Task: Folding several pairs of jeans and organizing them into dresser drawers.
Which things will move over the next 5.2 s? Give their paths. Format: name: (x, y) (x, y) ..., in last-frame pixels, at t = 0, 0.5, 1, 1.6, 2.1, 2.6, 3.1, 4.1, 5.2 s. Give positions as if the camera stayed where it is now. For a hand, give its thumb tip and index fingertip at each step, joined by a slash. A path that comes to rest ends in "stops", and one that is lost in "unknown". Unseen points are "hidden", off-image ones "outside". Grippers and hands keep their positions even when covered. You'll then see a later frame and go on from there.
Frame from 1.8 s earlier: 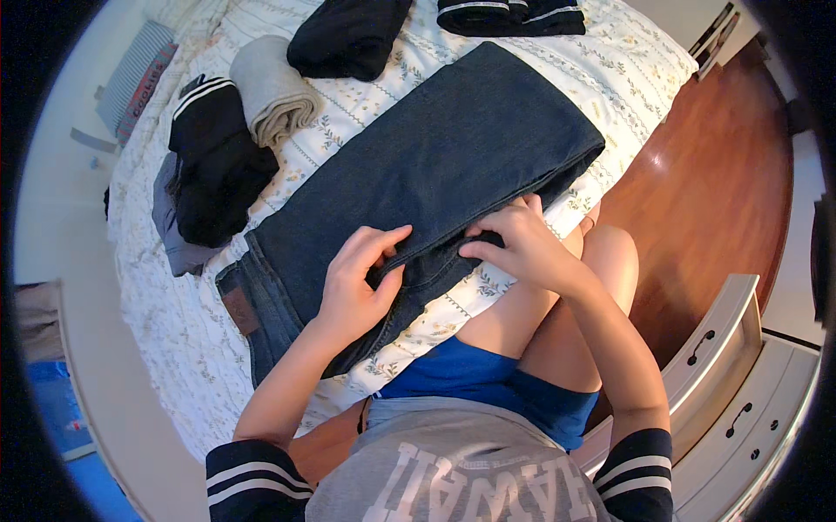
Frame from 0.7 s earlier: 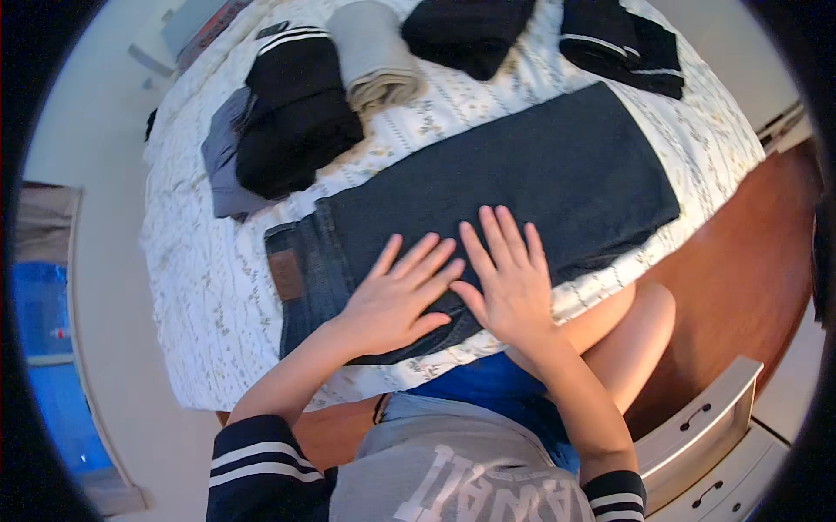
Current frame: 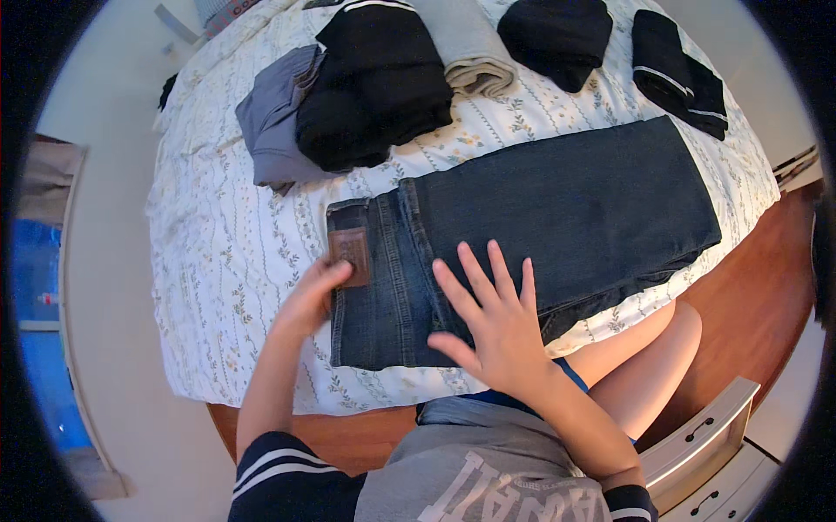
dark navy jeans: (522, 228) (562, 229) (560, 228) (566, 244) (575, 264) (592, 251) (591, 236) (620, 204) (616, 212)
left hand: (348, 266)/(349, 249) (467, 269)/(471, 244) (467, 292)/(473, 275) (409, 232)/(466, 234) (446, 285)/(470, 259) (526, 321)/(550, 265) (540, 367)/(557, 312) (579, 331)/(588, 283) (597, 261)/(587, 242)
right hand: (430, 342)/(438, 270) (438, 323)/(445, 265) (447, 348)/(427, 314) (462, 350)/(463, 311) (501, 390)/(552, 338) (611, 335)/(614, 317) (601, 305)/(608, 295) (713, 163)/(712, 137) (585, 333)/(590, 296)

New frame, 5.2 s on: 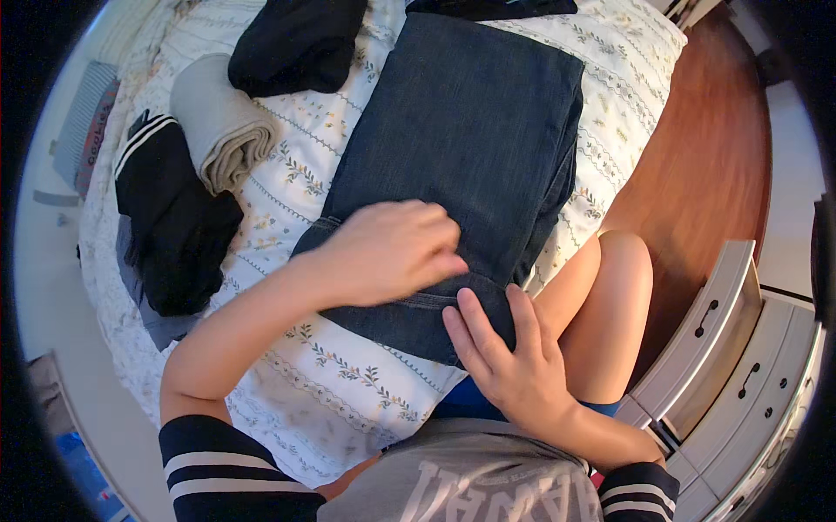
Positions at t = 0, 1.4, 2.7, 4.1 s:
dark navy jeans: (451, 196) (469, 166) (499, 131) (626, 405)
left hand: (451, 269)/(433, 251) (443, 291)/(461, 173) (418, 150)/(456, 101) (631, 372)/(607, 353)
right hand: (476, 352)/(460, 313) (550, 255)/(504, 214) (538, 181)/(570, 140) (708, 434)/(704, 356)

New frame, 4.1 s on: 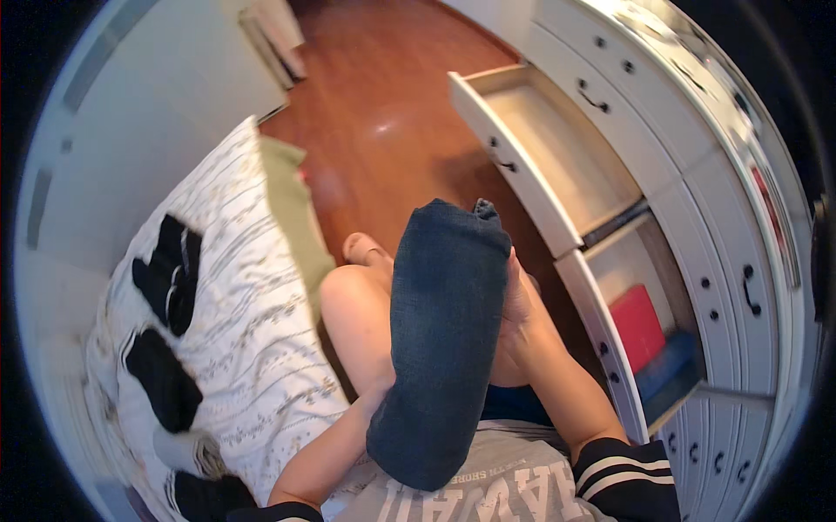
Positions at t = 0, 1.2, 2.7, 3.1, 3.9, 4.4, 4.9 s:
dark navy jeans: (441, 339) (642, 286) (657, 327) (653, 329) (658, 345) (661, 355) (661, 357)
rolled blue jeans: (664, 365) (664, 365) (664, 365) (664, 365) (664, 365) (687, 379) (703, 370)
rolled gray jeans: (673, 394) (673, 394) (673, 394) (666, 388) (672, 399) (677, 453) (671, 362)
red flat box: (635, 326) (646, 327) (612, 282) stops
left hand: (411, 326)/(426, 320) (605, 284)/(595, 289) (633, 332)/(626, 309) (627, 358)/(627, 305) unknown
right hand: (515, 242)/(439, 230) (638, 343)/(632, 350) (619, 342)/(653, 344) (649, 395)/(665, 402) (666, 402)/(677, 411) (673, 454)/(678, 457) (668, 363)/(662, 356)

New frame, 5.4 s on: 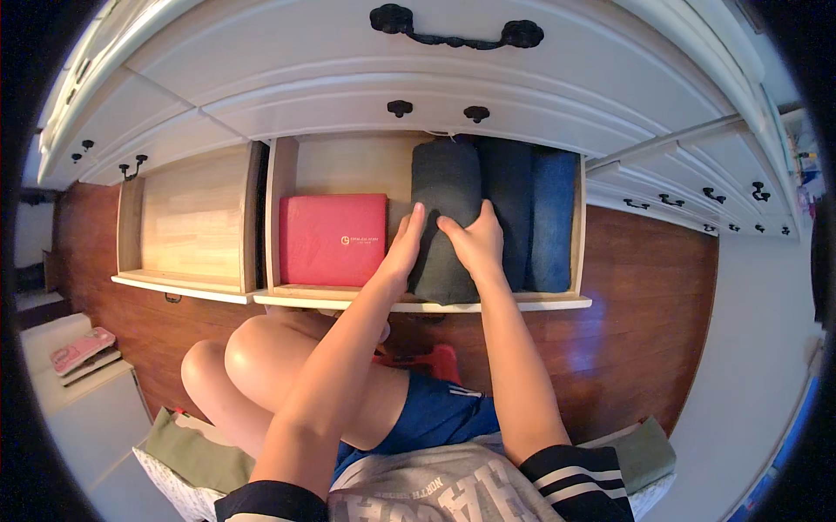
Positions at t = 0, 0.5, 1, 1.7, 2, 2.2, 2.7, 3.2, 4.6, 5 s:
dark navy jeans: (507, 209) (507, 209) (507, 209) (507, 209) (507, 209) (507, 209) (507, 209) (507, 209) (496, 230) (493, 229)
red flat box: (333, 240) (333, 240) (333, 240) (333, 240) (333, 240) (333, 240) (333, 240) (334, 247) (359, 238) (358, 242)
left hand: (414, 206)/(420, 213) (434, 282)/(415, 214) (444, 282)/(419, 214) (454, 222)/(408, 197) (460, 249)/(406, 202) (446, 293)/(409, 218) (421, 291)/(419, 219) (313, 248)/(310, 198) (327, 257)/(298, 242) (341, 263)/(295, 230)
right hand: (441, 221)/(474, 206) (441, 233)/(470, 202) (529, 233)/(568, 212) (520, 250)/(543, 215) (514, 256)/(506, 216) (510, 268)/(500, 228) (471, 323)/(473, 289) (413, 284)/(410, 286) (471, 163)/(475, 143) (479, 184)/(494, 147)

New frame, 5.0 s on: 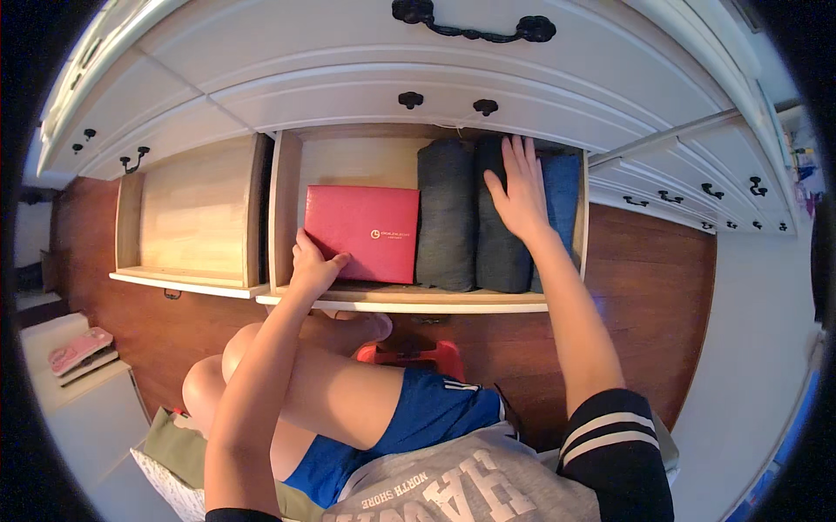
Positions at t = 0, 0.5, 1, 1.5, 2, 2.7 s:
white wooden dresser drawer: (427, 219) (427, 219) (426, 217) (424, 214) (427, 203) (425, 146)
left hand: (343, 257)/(296, 225) (399, 289)/(382, 235) (463, 307)/(470, 297) (457, 304)/(463, 296) (465, 283)/(472, 272) (394, 201)/(410, 166)
right hand: (483, 177)/(498, 140) (522, 203)/(545, 173) (515, 217)/(536, 183) (465, 242)/(468, 197) (500, 182)/(531, 149) (468, 194)/(478, 177)

